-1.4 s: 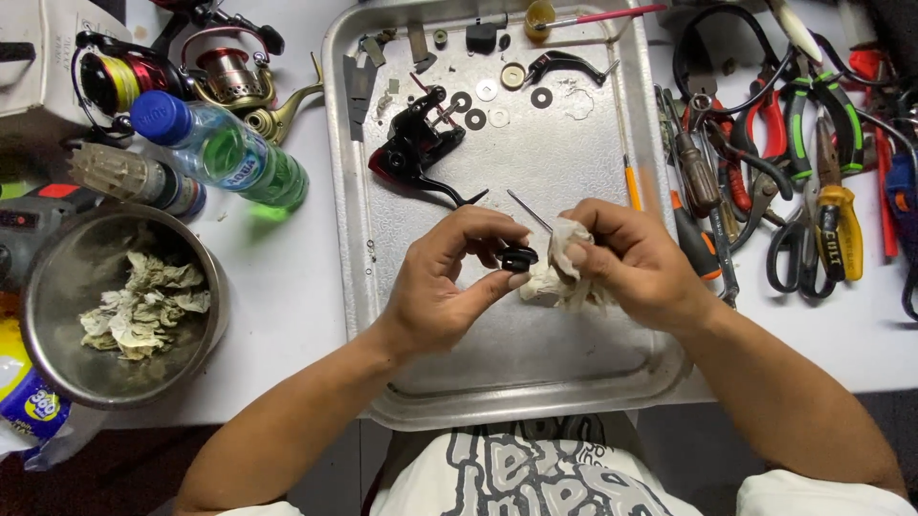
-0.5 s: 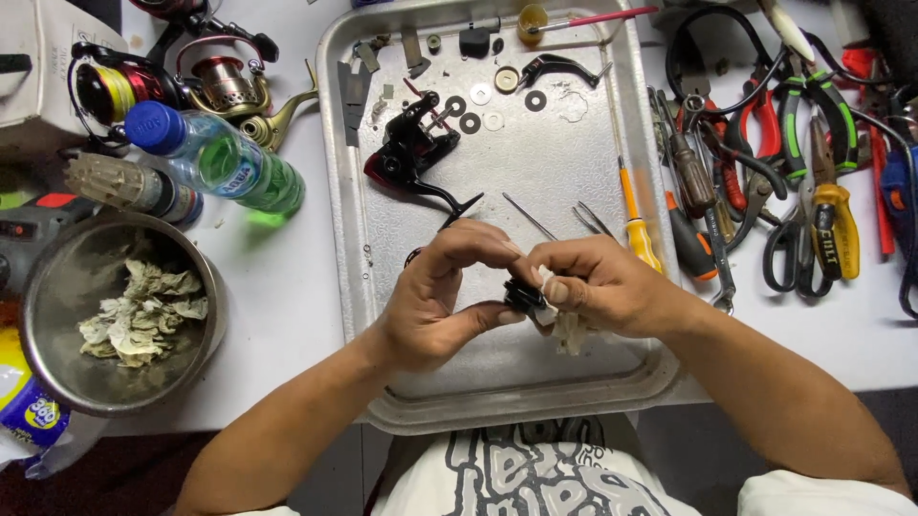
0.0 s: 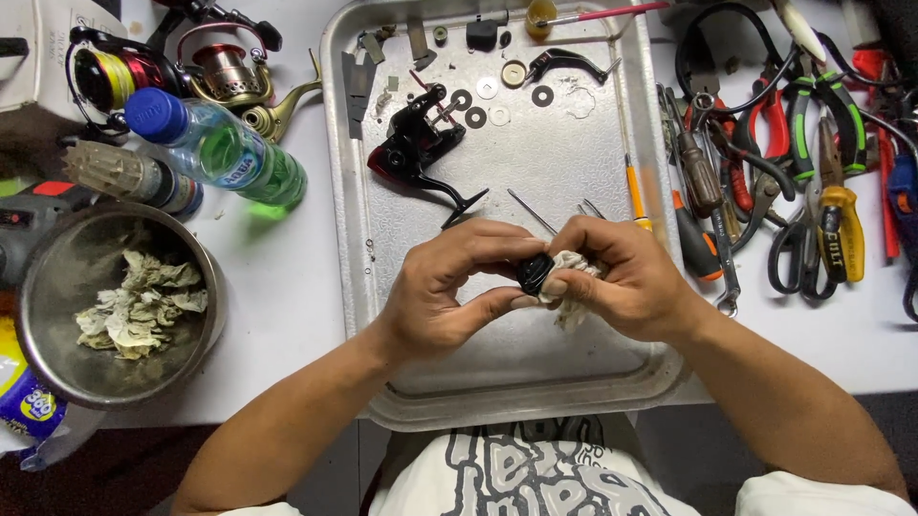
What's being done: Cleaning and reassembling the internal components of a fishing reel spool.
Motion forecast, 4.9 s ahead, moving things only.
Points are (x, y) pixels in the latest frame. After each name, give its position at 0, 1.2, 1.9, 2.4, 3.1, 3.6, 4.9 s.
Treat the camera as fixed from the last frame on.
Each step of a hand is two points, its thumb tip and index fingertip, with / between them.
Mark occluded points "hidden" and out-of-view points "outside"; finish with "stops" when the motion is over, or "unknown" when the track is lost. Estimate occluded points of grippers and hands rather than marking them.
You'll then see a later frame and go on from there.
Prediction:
small black drag knob: (535, 272) (533, 283) (496, 230) (501, 247) (530, 274) (530, 274) (586, 155)
stained crumpled tissue: (571, 284) (567, 266) (597, 252) (546, 196) stops
left hand: (531, 297)/(537, 243) (525, 289)/(533, 262) (473, 232)/(493, 184) (486, 235)/(499, 222) (514, 259)/(519, 281) (513, 266)/(529, 277) (451, 216)/(460, 235)
right hand: (541, 285)/(547, 278) (540, 261)/(556, 252) (589, 222)/(581, 194) (583, 189)/(581, 180) (535, 291)/(528, 245) (534, 294)/(529, 244) (583, 169)/(601, 157)

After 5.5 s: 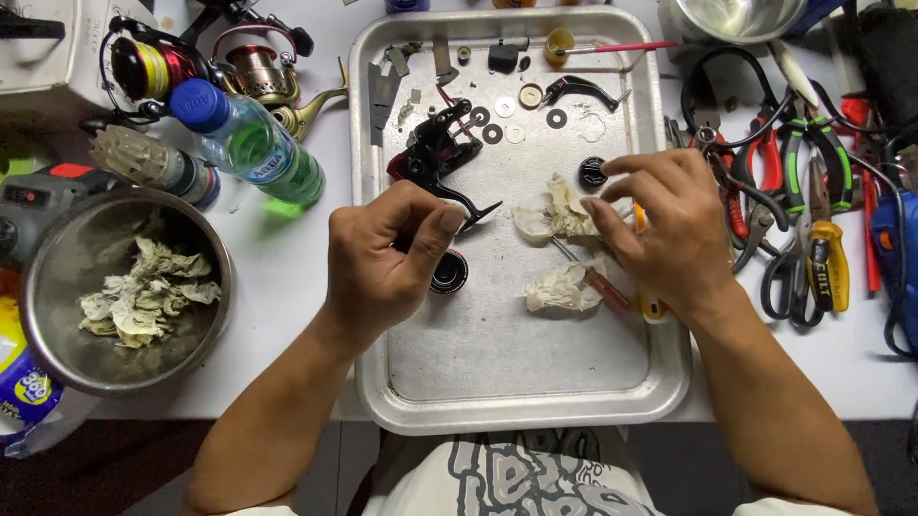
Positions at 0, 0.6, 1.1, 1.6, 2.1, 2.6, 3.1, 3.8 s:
black and red spool with green line: (446, 271) (443, 271) (520, 301) (441, 244) (496, 266) (536, 266) (545, 301) (540, 357)
left hand: (455, 209)/(456, 231) (438, 306)/(442, 245) (541, 336)/(543, 266) (436, 275)/(446, 216) (508, 306)/(522, 242) (522, 288)/(548, 230) (531, 322)/(560, 286) (523, 389)/(522, 377)
right hand: (588, 195)/(608, 203) (545, 245)/(545, 225) (531, 316)/(527, 268) (553, 252)/(555, 228) (540, 294)/(551, 230) (545, 303)/(565, 238) (546, 338)/(561, 261) (543, 404)/(545, 322)

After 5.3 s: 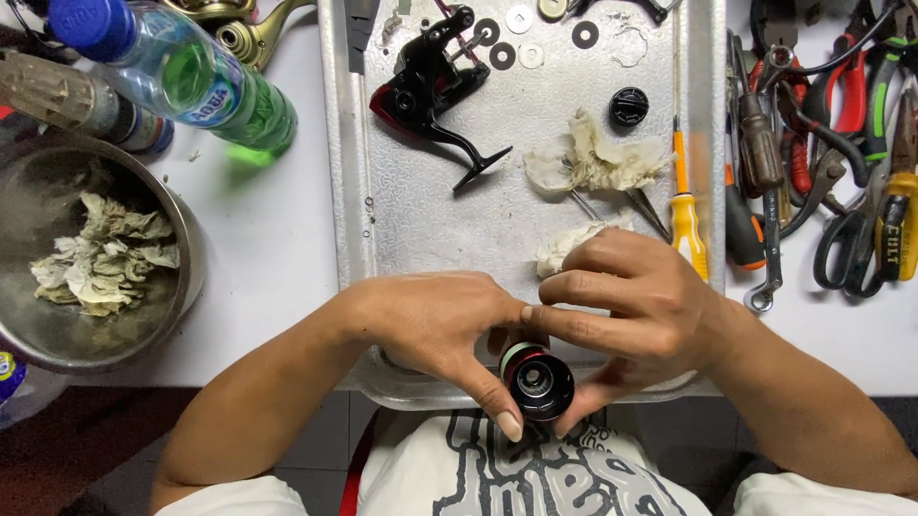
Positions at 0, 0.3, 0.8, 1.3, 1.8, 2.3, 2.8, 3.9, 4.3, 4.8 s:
black and red spool with green line: (536, 381) (535, 380) (539, 377) (539, 375) (541, 342) (541, 341) (538, 300) (533, 293) (538, 276) (538, 284)
left hand: (515, 433)/(502, 359) (513, 434)/(529, 354) (520, 420)/(521, 380) (520, 424)/(512, 377) (530, 383)/(512, 348) (532, 383)/(501, 353) (537, 352)/(548, 287) (537, 348)/(552, 258) (544, 345)/(549, 242) (545, 347)/(550, 262)
right hand: (549, 434)/(535, 315) (545, 432)/(533, 312) (558, 435)/(536, 302) (561, 439)/(542, 305) (545, 393)/(536, 297) (550, 378)/(545, 311) (536, 332)/(537, 272) (529, 320)/(531, 256) (528, 317)/(551, 243) (536, 332)/(555, 250)

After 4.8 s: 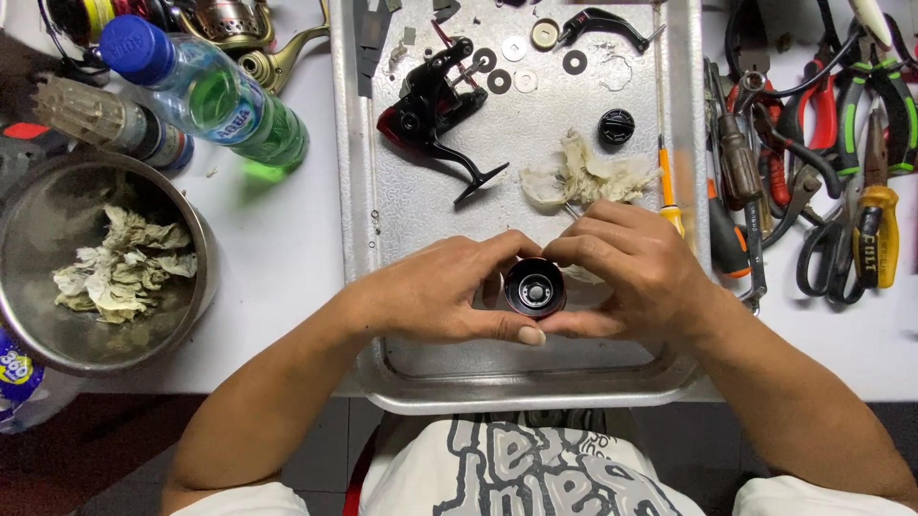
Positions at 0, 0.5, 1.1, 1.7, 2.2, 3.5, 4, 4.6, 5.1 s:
black and red spool with green line: (534, 287) (544, 243) (554, 246) (560, 257) (558, 257) (559, 241) (562, 241) (561, 234) (568, 256)
left hand: (540, 344)/(544, 268) (537, 295)/(535, 200) (539, 294)/(530, 213) (532, 264)/(551, 237) (550, 290)/(541, 223) (535, 274)/(539, 218) (540, 279)/(539, 216) (536, 265)/(534, 206) (542, 289)/(544, 232)
right hand: (532, 331)/(548, 254) (566, 283)/(569, 210) (568, 281)/(565, 213) (581, 259)/(570, 233) (585, 270)/(556, 221) (588, 278)/(559, 207) (589, 246)/(563, 230) (571, 271)/(567, 205) (607, 237)/(577, 234)

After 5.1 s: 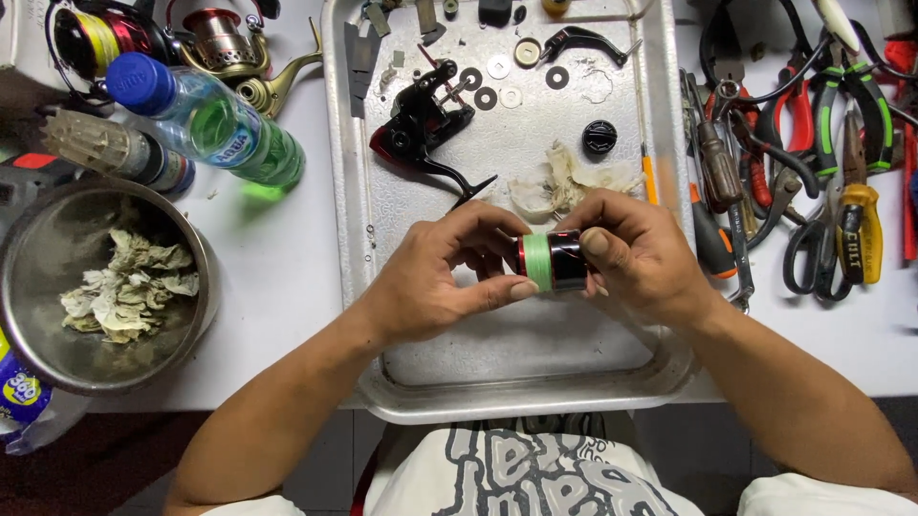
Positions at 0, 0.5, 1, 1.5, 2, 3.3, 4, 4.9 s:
small black drag knob: (600, 138) (600, 138) (600, 138) (600, 138) (600, 138) (600, 138) (626, 100) (639, 40)
black and red spool with green line: (552, 261) (544, 246) (529, 245) (452, 252) (415, 234) (392, 232) (400, 224) (424, 223)
left hand: (528, 293)/(528, 239) (523, 267)/(505, 244) (516, 265)/(509, 222) (473, 277)/(460, 226) (427, 262)/(420, 209) (394, 177)/(388, 177) (432, 234)/(420, 170) (445, 252)/(444, 182)
right hand: (588, 241)/(563, 240) (552, 279)/(545, 206) (530, 290)/(545, 211) (550, 285)/(557, 255) (565, 224)/(570, 213) (653, 136)/(652, 119) (620, 119)/(613, 70) (629, 66)/(664, 39)

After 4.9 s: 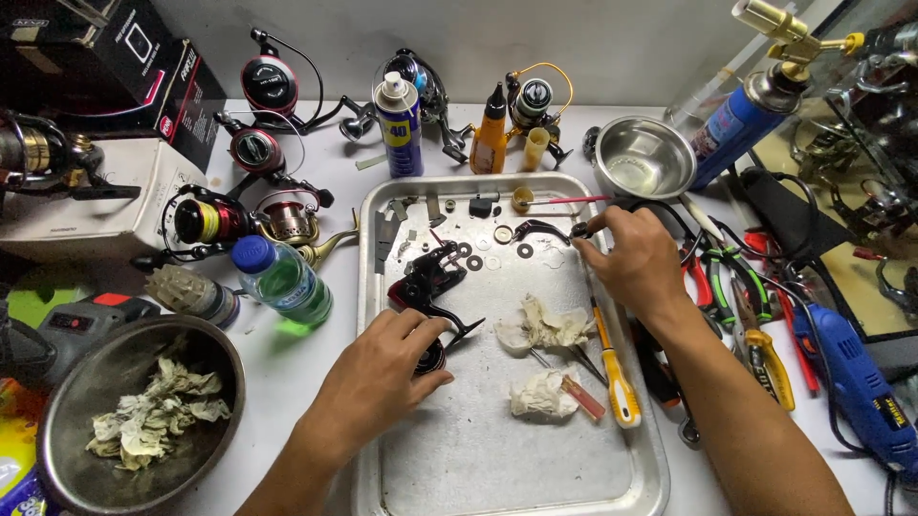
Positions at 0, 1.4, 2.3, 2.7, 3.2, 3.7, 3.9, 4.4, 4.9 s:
small black drag knob: (579, 232) (559, 219) stops
black and red spool with green line: (430, 355) (495, 359) (498, 203) (441, 184) (439, 197) (439, 213) (440, 230) (431, 242) (409, 258)
black and red reel body: (427, 280) (427, 280) (427, 276) (439, 264) (397, 273) (342, 270) (348, 279) (355, 289) (348, 288)
left hand: (446, 381)/(448, 324) (486, 380)/(488, 331) (456, 325)/(434, 272) (439, 288)/(411, 230) (400, 301)/(362, 253) (344, 289)/(328, 236) (355, 307)/(339, 244) (355, 322)/(360, 253) (350, 320)/(348, 251)
right hand: (575, 247)/(596, 232) (498, 385)/(494, 328) (497, 229)/(504, 185) (439, 205)/(441, 170) (435, 217)/(436, 194) (438, 235)/(439, 204) (442, 253)/(438, 220) (439, 271)/(433, 235) (417, 242)/(410, 214)

